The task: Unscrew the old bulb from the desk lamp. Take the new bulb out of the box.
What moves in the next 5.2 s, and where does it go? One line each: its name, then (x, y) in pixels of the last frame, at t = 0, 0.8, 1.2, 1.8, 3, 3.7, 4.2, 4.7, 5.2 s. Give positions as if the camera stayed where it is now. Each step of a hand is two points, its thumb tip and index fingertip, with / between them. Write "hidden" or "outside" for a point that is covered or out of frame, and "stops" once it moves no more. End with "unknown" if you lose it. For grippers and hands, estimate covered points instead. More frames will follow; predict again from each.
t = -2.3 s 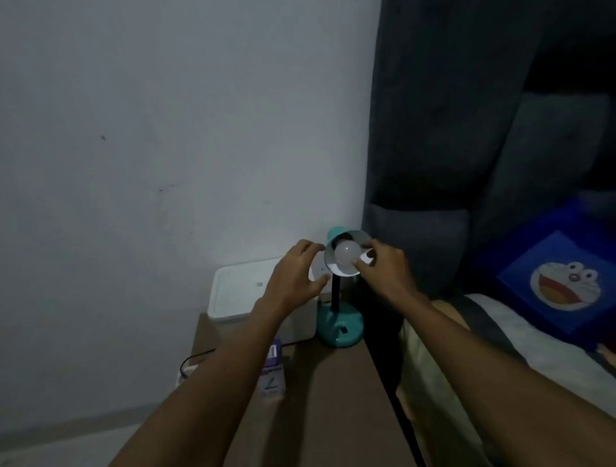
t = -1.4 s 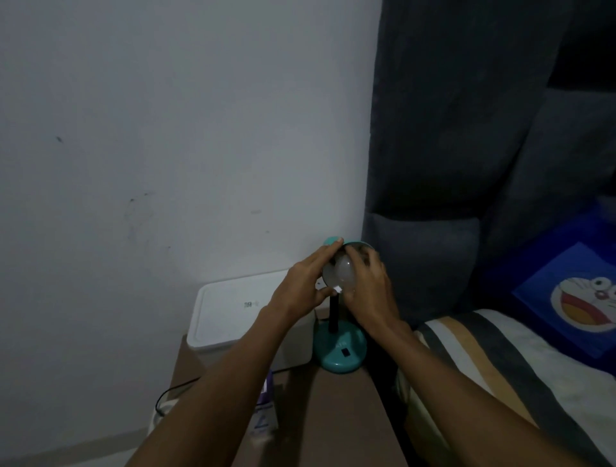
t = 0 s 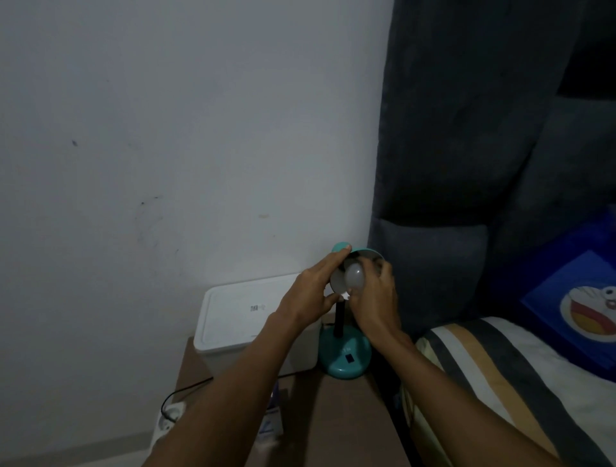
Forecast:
white light bulb: (354, 274) (356, 276) (356, 277) (356, 277) (358, 275) (369, 286) (320, 367) (317, 408) (318, 412)
purple and white bulb carton: (271, 416) (271, 416) (271, 416) (271, 416) (271, 416) (271, 416) (271, 416) (263, 404) (263, 406)
left hand: (343, 298)/(346, 247) (343, 298)/(347, 249) (343, 297)/(347, 247) (345, 297)/(346, 247) (341, 297)/(344, 248) (337, 314)/(320, 255) (272, 406)/(249, 354) (270, 416)/(249, 372) (269, 419)/(249, 376)
right hand: (347, 286)/(357, 257) (349, 285)/(363, 258) (353, 283)/(355, 258) (355, 289)/(357, 257) (353, 283)/(359, 259) (364, 298)/(370, 269) (320, 374)/(327, 349) (314, 406)/(325, 390) (315, 412)/(327, 390)

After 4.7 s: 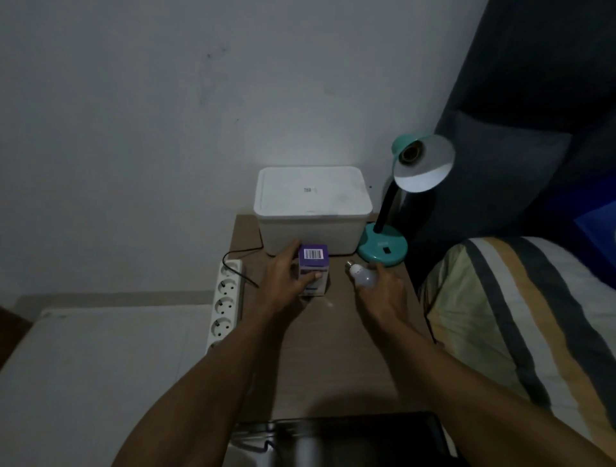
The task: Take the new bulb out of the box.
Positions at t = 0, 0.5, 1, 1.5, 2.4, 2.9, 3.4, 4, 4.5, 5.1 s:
white light bulb: (363, 275) (361, 281) (359, 290) stops
white light bulb: hidden hidden hidden hidden (315, 256) (307, 261) (305, 249) (344, 263) (341, 274) (338, 282)
right hand: (358, 276)/(367, 266) (356, 282)/(367, 268) (322, 260)/(316, 246) (317, 268)/(313, 253) (314, 258)/(317, 253) (306, 266)/(307, 256) (304, 248)/(303, 240) (345, 218)/(336, 229) (331, 227)/(323, 246) (314, 260)/(320, 250)

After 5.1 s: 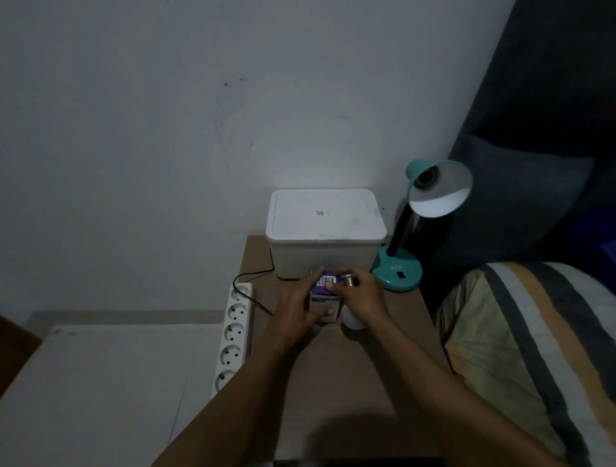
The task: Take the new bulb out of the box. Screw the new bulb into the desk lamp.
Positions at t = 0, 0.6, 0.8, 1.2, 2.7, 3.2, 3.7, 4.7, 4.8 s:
white light bulb: (351, 310) (365, 306) (393, 277) (462, 223) (443, 190) stops
purple and white bulb carton: (324, 296) (328, 297) (340, 303) stops
left hand: (330, 311)/(322, 268) (336, 307)/(323, 261) (358, 295)/(337, 243) (429, 245)/(421, 174) (425, 214)/(433, 162) (422, 214)/(433, 162) (419, 216)/(432, 163) stops
right hand: (327, 285)/(332, 275) (360, 276)/(359, 278) (390, 254)/(391, 248) (460, 217)/(469, 203) (438, 192)/(452, 172) (434, 196)/(454, 178) (436, 196)/(452, 178) (438, 191)/(454, 176) (433, 197)/(453, 181)

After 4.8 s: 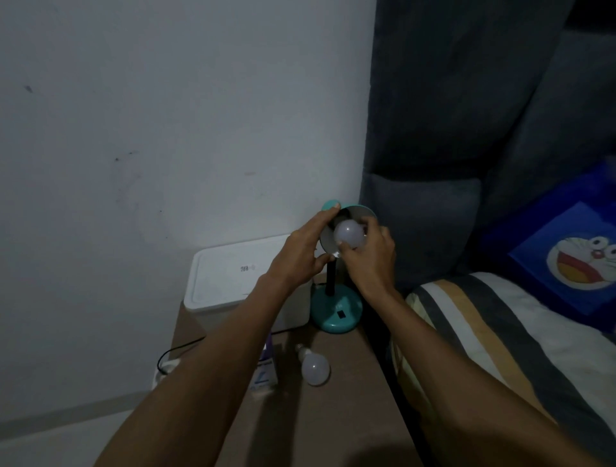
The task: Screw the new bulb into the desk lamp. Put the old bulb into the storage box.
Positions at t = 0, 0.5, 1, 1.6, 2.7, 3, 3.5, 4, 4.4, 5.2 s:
left hand: (333, 257)/(334, 207) (335, 256)/(334, 207) (335, 256)/(334, 207) (333, 256)/(334, 206) (334, 254)/(333, 207) (334, 257)/(334, 207) (334, 256)/(333, 207) (332, 255)/(332, 207) (330, 254)/(328, 204) (233, 286)/(193, 261)
right hand: (341, 239)/(358, 220) (340, 236)/(357, 219) (338, 234)/(358, 218) (346, 226)/(362, 223) (345, 221)/(364, 219) (340, 230)/(358, 220) (341, 227)/(359, 224) (338, 229)/(359, 225) (347, 216)/(367, 217) (275, 272)/(300, 250)

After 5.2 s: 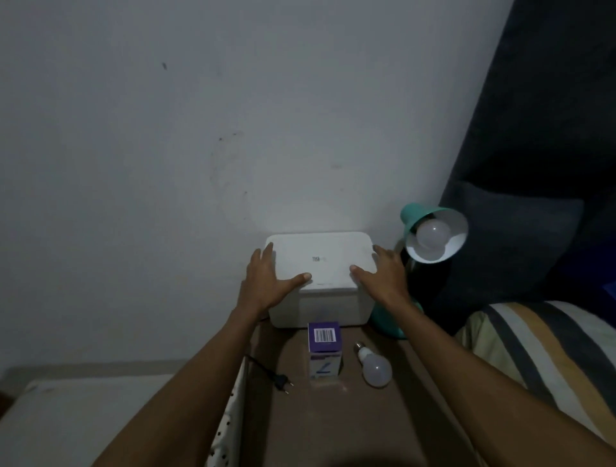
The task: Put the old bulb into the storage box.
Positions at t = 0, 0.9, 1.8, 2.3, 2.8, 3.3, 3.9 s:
white light bulb: (374, 367) (374, 367) (374, 367) (374, 367) (374, 367) (374, 365) (371, 351)
white storage box lid: (321, 260) (318, 246) (344, 438) outside stops
left hand: (311, 275)/(269, 244) (305, 265)/(274, 241) outside/(273, 416) outside/(269, 463) outside/(270, 441) (312, 335)/(273, 300) (307, 285)/(268, 259)
right hand: (351, 267)/(375, 249) (345, 259)/(368, 245) outside/(423, 419) outside/(413, 462) outside/(407, 454) (370, 369)/(383, 354) (363, 366)/(370, 346)

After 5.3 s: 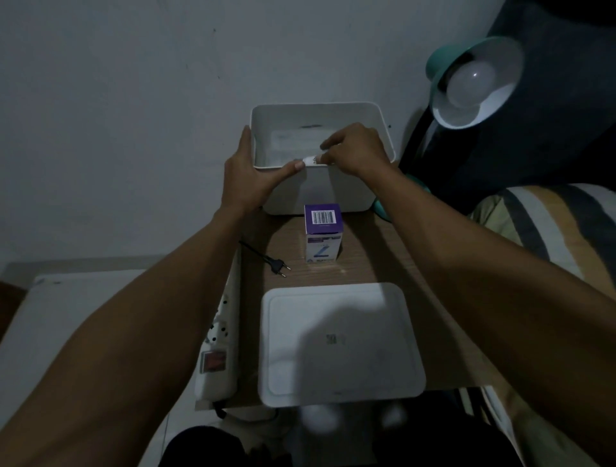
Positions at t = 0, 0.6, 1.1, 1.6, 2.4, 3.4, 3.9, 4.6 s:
white storage box lid: (339, 342) (339, 342) (338, 342) (338, 353) (336, 240) (319, 130) stops
left hand: (301, 160)/(260, 128) (299, 196)/(248, 170) (309, 337)/(266, 308) (331, 379)/(265, 326) (318, 275)/(265, 241) (295, 137)/(262, 122) (294, 140)/(258, 122) (247, 194)/(212, 171)
right hand: (319, 155)/(324, 143) (365, 186)/(368, 167) (375, 343)/(382, 315) (378, 372)/(411, 323) (386, 250)/(423, 206) (352, 132)/(378, 128) (353, 135)/(388, 116) (374, 161)/(387, 142)

